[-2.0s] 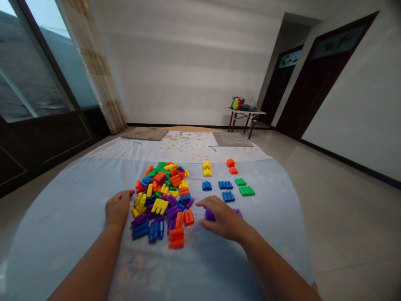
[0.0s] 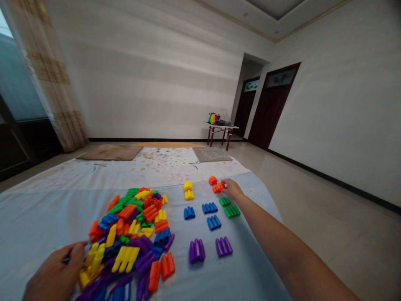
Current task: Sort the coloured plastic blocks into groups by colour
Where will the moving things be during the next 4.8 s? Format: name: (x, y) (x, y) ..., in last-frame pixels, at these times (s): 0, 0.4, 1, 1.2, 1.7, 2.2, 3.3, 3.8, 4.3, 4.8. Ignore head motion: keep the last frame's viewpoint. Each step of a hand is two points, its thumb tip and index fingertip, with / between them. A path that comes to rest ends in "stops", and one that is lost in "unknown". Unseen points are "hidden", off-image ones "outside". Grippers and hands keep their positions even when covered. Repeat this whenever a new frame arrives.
yellow three-prong block: (126, 258) (126, 258) (126, 258) (126, 260) (144, 263) (142, 257) (200, 194) (199, 195) (193, 198) (194, 198)
right hand: (225, 190)/(220, 183) (221, 190)/(217, 183) (150, 259)/(145, 246) (124, 280)/(120, 253) (136, 288)/(137, 253) (141, 279)/(141, 249) (199, 197)/(203, 190) (198, 199)/(201, 193) (191, 204)/(189, 196) outside/(172, 284)

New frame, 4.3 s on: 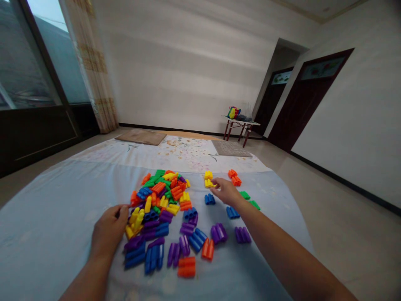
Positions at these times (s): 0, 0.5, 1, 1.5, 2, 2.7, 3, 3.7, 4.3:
yellow three-prong block: (215, 185) (217, 185) (217, 185) (217, 185) (215, 184) (214, 184) (214, 184) (217, 177) (211, 176)
right hand: (212, 190)/(210, 183) (202, 277)/(196, 252) (203, 254)/(197, 248) (200, 245)/(193, 227) (215, 190)/(216, 182) (213, 188)/(211, 181) (214, 187)/(211, 181) (217, 178)/(217, 176) (210, 178)/(209, 174)

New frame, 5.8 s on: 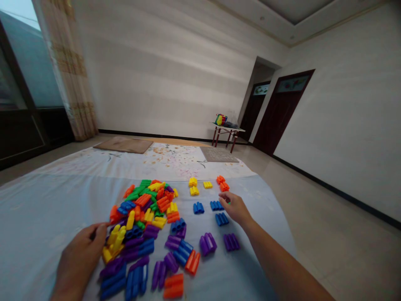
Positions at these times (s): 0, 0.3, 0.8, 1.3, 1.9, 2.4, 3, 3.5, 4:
yellow two-prong block: (159, 222) (159, 222) (159, 222) (157, 226) (208, 191) (208, 193) stops
yellow plastic block: (172, 208) (172, 208) (172, 208) (172, 208) (172, 208) (172, 208) (172, 208) (173, 206) (179, 197)
right hand: (221, 198)/(218, 196) (214, 211)/(211, 210) (169, 230)/(165, 223) (161, 231)/(158, 220) (211, 196)/(210, 191) (211, 192)/(210, 189) (207, 191)/(203, 187) (169, 212)/(175, 205) (179, 203)/(182, 193)

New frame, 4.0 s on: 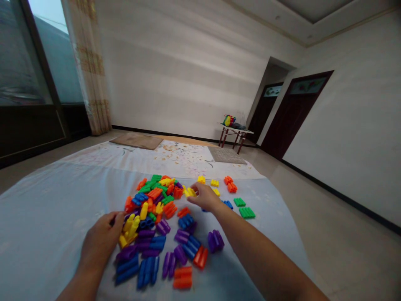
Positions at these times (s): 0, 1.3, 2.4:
yellow plastic block: (189, 192) (203, 188) (203, 188)
orange three-prong block: (177, 192) (177, 192) (173, 242)
right hand: (189, 198)/(191, 189) (176, 251)/(181, 220) (178, 239)/(172, 234)

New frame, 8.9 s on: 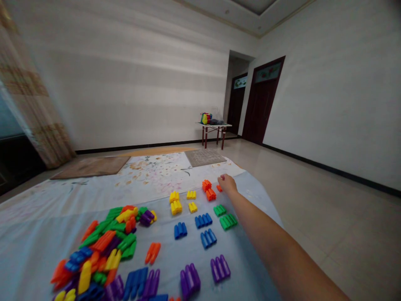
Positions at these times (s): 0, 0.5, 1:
right hand: (220, 179)/(220, 178) (224, 192)/(221, 190) (194, 204)/(186, 202)

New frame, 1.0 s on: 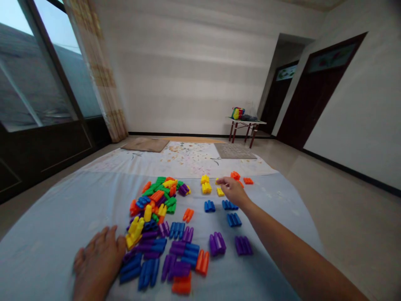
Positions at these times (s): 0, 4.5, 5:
orange two-prong block: (202, 262) (262, 189) (258, 188)
right hand: (223, 186)/(217, 183) (260, 192)/(259, 188) (260, 190)/(257, 187)

